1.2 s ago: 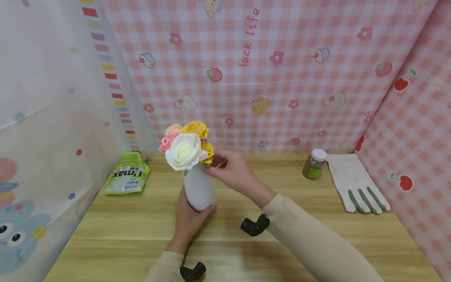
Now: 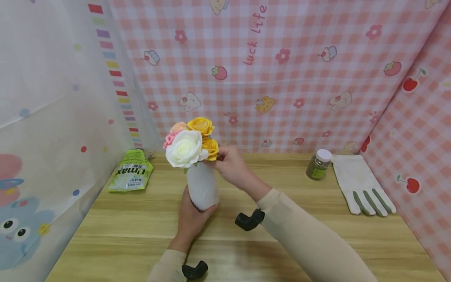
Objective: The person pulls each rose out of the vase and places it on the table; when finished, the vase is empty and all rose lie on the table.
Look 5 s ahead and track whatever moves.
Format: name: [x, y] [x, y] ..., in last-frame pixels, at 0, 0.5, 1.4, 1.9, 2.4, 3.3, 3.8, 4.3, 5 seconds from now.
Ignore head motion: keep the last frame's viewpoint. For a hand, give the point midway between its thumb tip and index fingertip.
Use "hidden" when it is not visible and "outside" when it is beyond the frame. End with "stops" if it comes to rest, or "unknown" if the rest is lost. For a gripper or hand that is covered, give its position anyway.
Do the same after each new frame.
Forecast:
yellow rose: [210, 149] [208, 149] [211, 139] [209, 133] [242, 114] [327, 161] [325, 186] [333, 191] [326, 188]
right hand: [202, 156] [207, 155] [207, 148] [206, 144] [228, 126] [315, 171] [320, 197] [322, 206] [322, 203]

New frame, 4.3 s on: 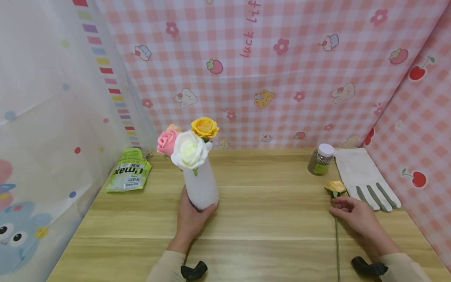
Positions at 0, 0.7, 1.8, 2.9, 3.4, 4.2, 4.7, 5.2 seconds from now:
yellow rose: [335, 187] [329, 184] stops
white rose: [190, 150] [190, 150] [190, 150] [191, 146] [192, 140] [225, 127] [248, 113] [233, 119]
right hand: [325, 202] [324, 198] [227, 166] [194, 158] [197, 155] [210, 140] [224, 127] [214, 133]

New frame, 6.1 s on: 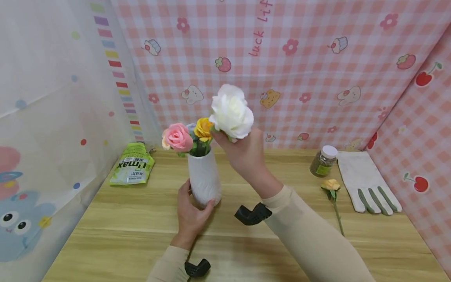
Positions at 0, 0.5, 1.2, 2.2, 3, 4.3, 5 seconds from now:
white rose: [232, 113] [257, 107] [251, 101] [366, 101] [312, 169] [308, 182] [307, 183]
right hand: [216, 126] [233, 120] [228, 122] [323, 121] [307, 189] [306, 198] [305, 198]

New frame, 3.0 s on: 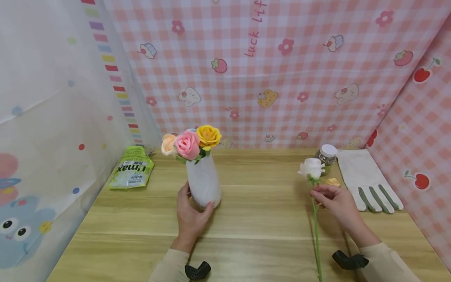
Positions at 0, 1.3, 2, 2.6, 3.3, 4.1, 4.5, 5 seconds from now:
white rose: [311, 168] [308, 182] [307, 183] [312, 183] stops
right hand: [307, 189] [306, 198] [306, 198] [308, 198] [285, 179] [207, 149] [208, 149] [208, 144]

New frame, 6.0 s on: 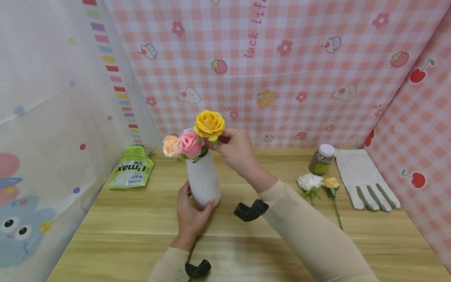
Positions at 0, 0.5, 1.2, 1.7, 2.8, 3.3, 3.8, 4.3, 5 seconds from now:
yellow rose: [209, 125] [255, 114] [355, 119] [317, 158] [290, 179] stops
pink rose: [190, 144] [190, 144] [190, 144] [190, 144] [190, 144] [190, 144] [190, 144] [190, 144] [204, 142]
right hand: [206, 136] [236, 123] [321, 129] [301, 173] [289, 196] [289, 197] [289, 193] [238, 166] [201, 161]

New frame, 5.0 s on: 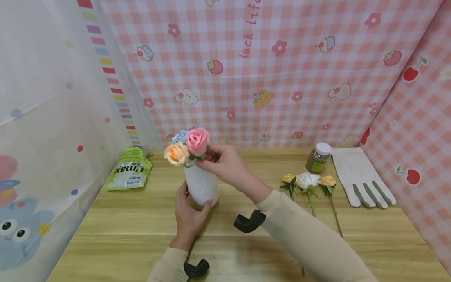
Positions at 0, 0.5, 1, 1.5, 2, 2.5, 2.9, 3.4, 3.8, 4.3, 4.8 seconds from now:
pink rose: [198, 141] [199, 137] [200, 125] [214, 123] [218, 116] [267, 105] [336, 104] [353, 132] [301, 151] [273, 165] [271, 175]
right hand: [198, 160] [197, 152] [197, 145] [204, 140] [206, 134] [239, 123] [295, 115] [318, 146] [294, 171] [271, 186] [269, 193]

